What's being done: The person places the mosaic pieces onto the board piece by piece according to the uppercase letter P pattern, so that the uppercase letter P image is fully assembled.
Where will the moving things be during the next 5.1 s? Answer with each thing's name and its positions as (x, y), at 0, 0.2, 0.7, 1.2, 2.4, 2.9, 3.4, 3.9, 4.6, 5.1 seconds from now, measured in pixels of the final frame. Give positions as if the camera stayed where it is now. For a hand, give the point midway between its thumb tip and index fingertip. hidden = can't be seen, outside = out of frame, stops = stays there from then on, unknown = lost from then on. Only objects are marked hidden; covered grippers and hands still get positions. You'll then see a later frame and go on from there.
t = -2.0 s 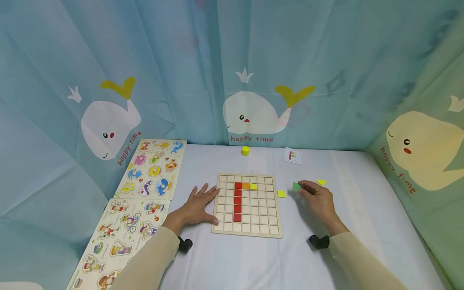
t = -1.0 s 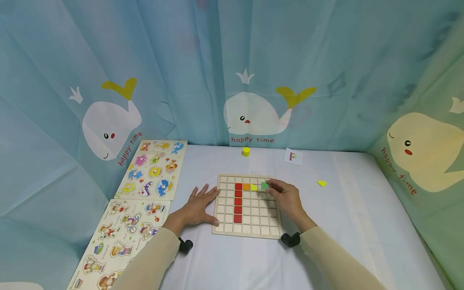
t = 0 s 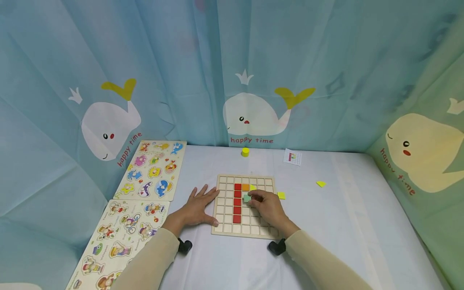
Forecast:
yellow triangular mosaic piece: (321, 184) (321, 184) (321, 184) (321, 184) (321, 184) (321, 184) (319, 184) (318, 184) (313, 184) (312, 186)
right hand: (257, 200) (257, 201) (256, 202) (256, 203) (262, 195) (298, 178) (327, 175) (327, 183) (323, 185) (321, 187)

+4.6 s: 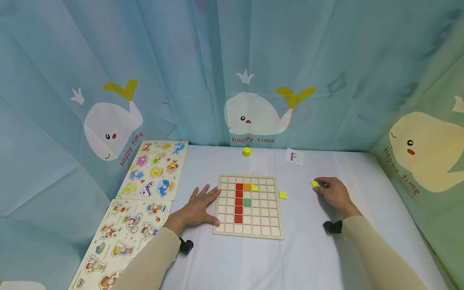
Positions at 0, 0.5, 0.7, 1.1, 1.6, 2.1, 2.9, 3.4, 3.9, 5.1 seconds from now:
yellow triangular mosaic piece: (315, 184) (314, 185) (313, 185) (315, 185) (314, 184) (302, 183) (275, 188) (258, 199) (254, 202) (255, 202)
right hand: (326, 185) (323, 187) (323, 186) (324, 185) (325, 183) (313, 182) (285, 186) (268, 198) (265, 202) (266, 197)

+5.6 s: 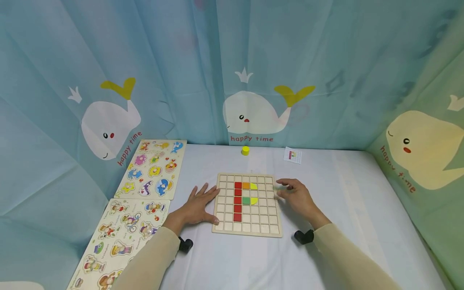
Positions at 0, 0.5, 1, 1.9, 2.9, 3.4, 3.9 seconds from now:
right hand: (286, 187) (293, 192) (293, 194) (292, 195) (293, 196) (293, 194) (297, 186)

